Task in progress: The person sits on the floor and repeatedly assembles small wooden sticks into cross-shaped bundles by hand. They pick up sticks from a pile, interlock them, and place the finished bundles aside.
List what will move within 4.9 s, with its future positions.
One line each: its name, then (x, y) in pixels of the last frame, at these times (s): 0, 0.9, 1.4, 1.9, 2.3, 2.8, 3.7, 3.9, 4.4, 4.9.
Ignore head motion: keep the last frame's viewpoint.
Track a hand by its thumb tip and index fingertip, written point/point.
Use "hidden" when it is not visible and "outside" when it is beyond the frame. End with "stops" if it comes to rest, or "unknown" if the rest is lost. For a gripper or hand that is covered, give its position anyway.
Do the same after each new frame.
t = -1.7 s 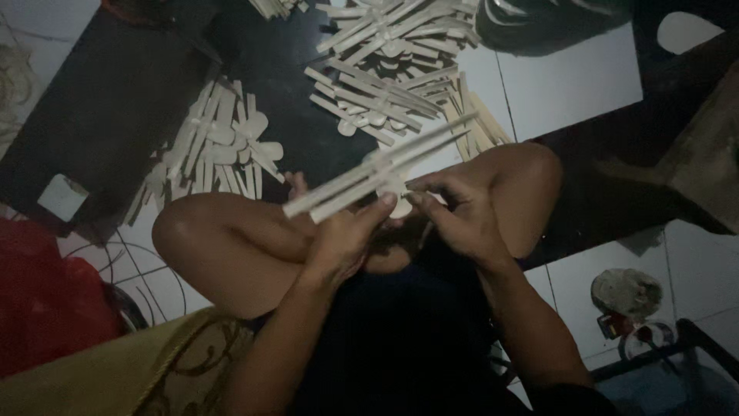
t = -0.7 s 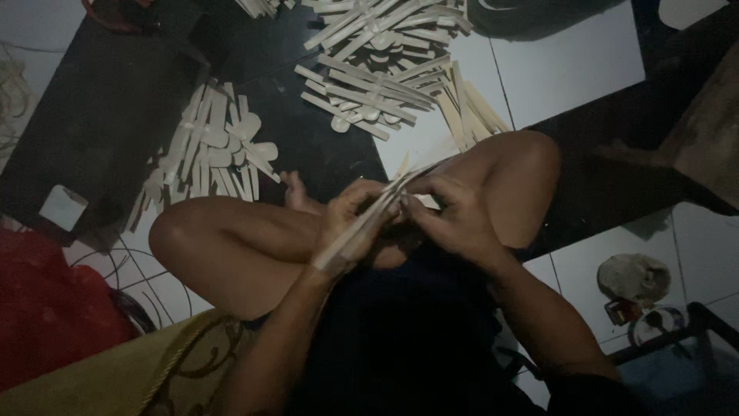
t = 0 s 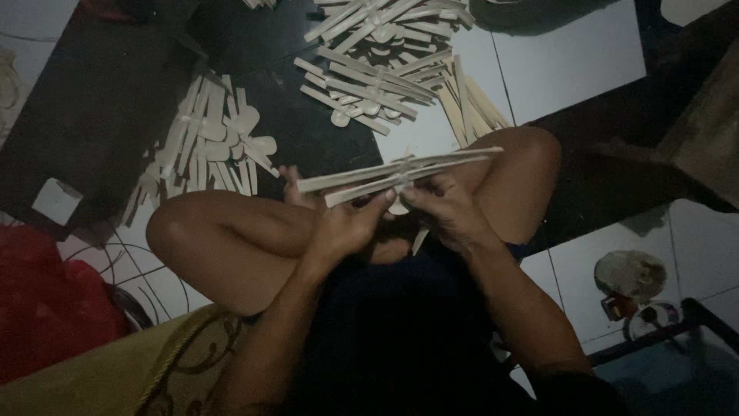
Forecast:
woven bamboo strip bundle: (402, 176) (405, 192) (404, 188) (385, 173) (393, 177) (384, 165) (398, 182) (397, 180) (417, 170) (395, 173)
thin bamboo strip: (420, 236) hidden hidden (401, 196) (410, 200) (437, 180) (455, 198) (452, 194) (440, 186) (411, 188)
left hand: (388, 198)/(390, 185) (393, 207)/(394, 197) (393, 205)/(394, 192) (374, 189)/(376, 182) (383, 203)/(381, 186) (381, 193)/(379, 184) (391, 200)/(391, 190) (388, 198)/(384, 187) (365, 201)/(356, 179) (393, 202)/(389, 181)
right hand: (410, 193)/(402, 181) (411, 207)/(397, 200) (408, 203)/(395, 194) (406, 200)/(396, 189) (405, 202)/(406, 194) (395, 220)/(402, 199) (401, 196)/(394, 187) (397, 195)/(390, 190) (420, 179)/(409, 176) (419, 176)/(405, 191)

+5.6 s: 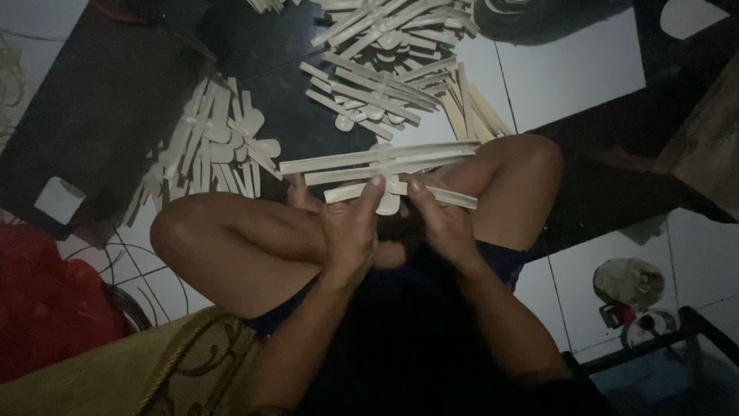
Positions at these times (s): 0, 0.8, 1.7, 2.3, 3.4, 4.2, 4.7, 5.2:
woven bamboo strip bundle: (386, 172) (406, 175) (392, 85) (391, 40) stops
woven bamboo strip bundle: hidden (240, 143) (240, 143) (244, 141) (370, 131) (367, 168) (369, 170) (385, 178)
thin bamboo strip: (401, 188) (420, 192) (388, 101) (398, 55) stops
thin bamboo strip: hidden hidden hidden (465, 99) hidden (438, 197) (431, 196) (424, 198)
left hand: (380, 180)/(381, 168) (368, 188)/(389, 191) (341, 138)/(334, 112) (285, 156)/(268, 142) (344, 186)/(337, 164) (382, 187)/(386, 176) (384, 194)/(381, 180) (386, 196)/(391, 185)
right hand: (417, 185)/(399, 183) (402, 188)/(395, 177) (463, 99)/(442, 117) (460, 121)/(470, 113) (418, 154)/(415, 141) (409, 193)/(402, 176) (402, 205)/(396, 185) (412, 204)/(409, 196)

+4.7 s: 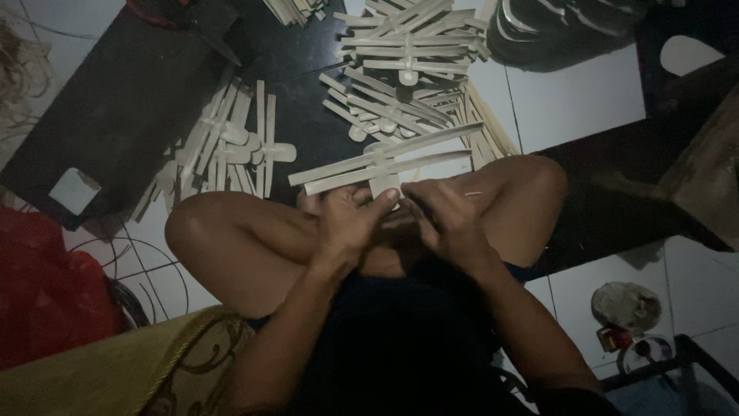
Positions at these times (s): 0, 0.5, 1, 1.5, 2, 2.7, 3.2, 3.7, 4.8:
woven bamboo strip bundle: (382, 168) (397, 177) (403, 187) (403, 181) (415, 186) (424, 195) (411, 183) (414, 180) (427, 167)
thin bamboo strip: (439, 196) (431, 200) (434, 201) (427, 202) (423, 242) (434, 240) (428, 204) (426, 201) (467, 183)
left hand: (393, 194)/(390, 181) (395, 196)/(399, 186) (404, 203)/(402, 192) (399, 202)/(398, 184) (406, 203)/(411, 190) (411, 206)/(407, 190) (397, 200)/(398, 189) (402, 206)/(400, 187) (398, 201)/(404, 192)
right hand: (410, 204)/(406, 184) (419, 205)/(416, 198) (416, 200)/(411, 190) (417, 206)/(416, 187) (421, 203)/(417, 186) (421, 204)/(415, 196) (427, 211)/(424, 199) (420, 204)/(427, 192) (421, 182)/(414, 175)

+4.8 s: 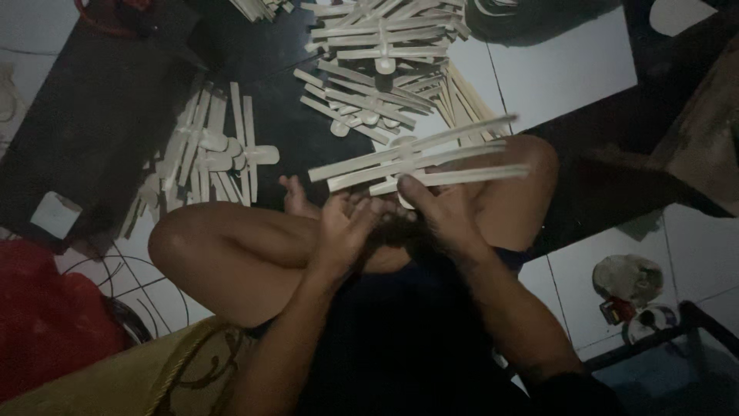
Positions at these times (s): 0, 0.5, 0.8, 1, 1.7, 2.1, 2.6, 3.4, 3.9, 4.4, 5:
woven bamboo strip bundle: (406, 163) (408, 168) (410, 158) (385, 153) (377, 123) (367, 36) stops
woven bamboo strip bundle: (247, 153) (247, 153) (247, 153) (247, 153) (247, 153) (247, 153) (240, 136) (258, 138) (329, 168) (338, 157) (341, 167)
thin bamboo strip: (450, 177) (437, 184) (420, 176) (390, 171) (382, 141) (366, 49) stops
thin bamboo strip: hidden hidden hidden hidden hidden hidden (468, 89) (425, 156) (444, 166) (390, 180) (418, 185)
left hand: (382, 199)/(388, 188) (370, 188)/(372, 181) (368, 191)/(372, 183) (379, 181)/(386, 165) (364, 142)/(359, 126) (262, 139)/(216, 128) (259, 141)/(258, 137) (288, 149)/(266, 123) (346, 184)/(347, 176) (357, 172)/(362, 163) (368, 178)/(365, 170)
right hand: (404, 178)/(397, 170) (401, 179)/(399, 167) (413, 176)/(401, 169) (422, 161)/(408, 179) (423, 128)/(406, 151) (435, 109)/(458, 95) (463, 96)/(474, 100) (407, 161)/(403, 156) (427, 148)/(424, 149) (399, 184)/(391, 169) (399, 194)/(386, 171)

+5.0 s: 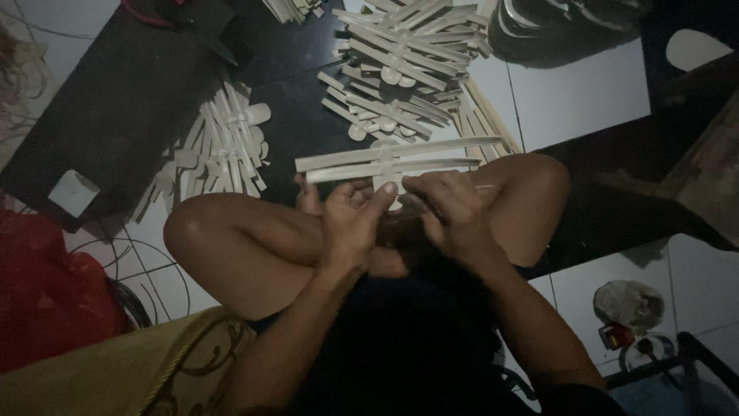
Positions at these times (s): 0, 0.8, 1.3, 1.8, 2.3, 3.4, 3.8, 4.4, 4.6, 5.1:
woven bamboo strip bundle: (388, 169) (404, 177) (417, 178) (421, 176) (427, 181) (435, 189) (437, 192) (423, 170) (427, 178) (429, 183)
thin bamboo strip: (439, 194) (434, 197) (436, 195) (431, 196) (426, 199) (430, 252) (439, 246) (420, 201) (420, 209) (415, 207)
left hand: (389, 184)/(385, 177) (400, 199)/(401, 183) (405, 196)/(407, 188) (396, 198)/(399, 187) (404, 201)/(403, 187) (410, 206)/(410, 191) (414, 212)/(415, 198) (398, 206)/(399, 187) (403, 214)/(404, 192) (398, 202)/(386, 195)
right hand: (418, 202)/(409, 178) (419, 200)/(419, 191) (422, 197)/(419, 191) (417, 197)/(414, 182) (416, 205)/(414, 186) (427, 213)/(413, 193) (430, 217)/(420, 197) (424, 209)/(419, 194) (425, 215)/(422, 202) (422, 211)/(415, 184)

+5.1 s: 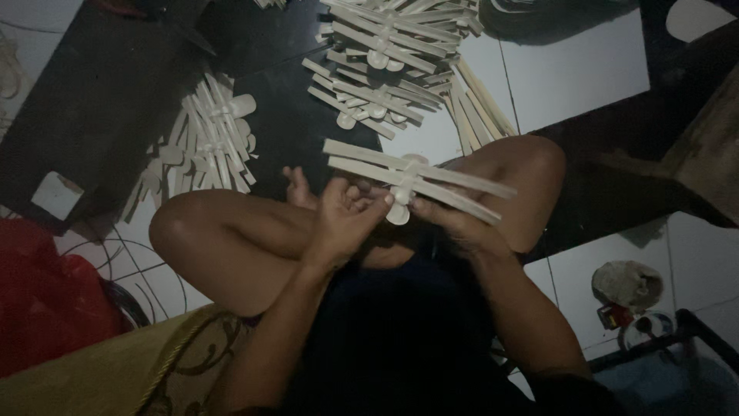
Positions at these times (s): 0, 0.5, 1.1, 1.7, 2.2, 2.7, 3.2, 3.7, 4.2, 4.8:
woven bamboo strip bundle: (406, 180) (415, 186) (398, 173) (412, 207) (422, 181) (426, 177) (415, 165) (396, 173) (368, 161) (349, 69)
thin bamboo strip: (406, 199) (407, 203) hidden hidden hidden (383, 200) (375, 171) (364, 188) (355, 183) (335, 80)
left hand: (388, 195)/(377, 188) (399, 204)/(399, 192) (380, 200)/(376, 181) (385, 224)/(384, 215) (392, 193)/(390, 194) (373, 192)/(379, 175) (396, 191)/(383, 179) (389, 191)/(397, 178) (362, 165)/(372, 162) (245, 110)/(204, 106)
right hand: (413, 203)/(405, 175) (414, 206)/(404, 195) (405, 203)/(400, 187) (394, 215)/(384, 208) (408, 186)/(399, 176) (419, 184)/(406, 172) (421, 183)/(420, 162) (421, 193)/(412, 174) (428, 168)/(419, 167) (440, 114)/(458, 101)

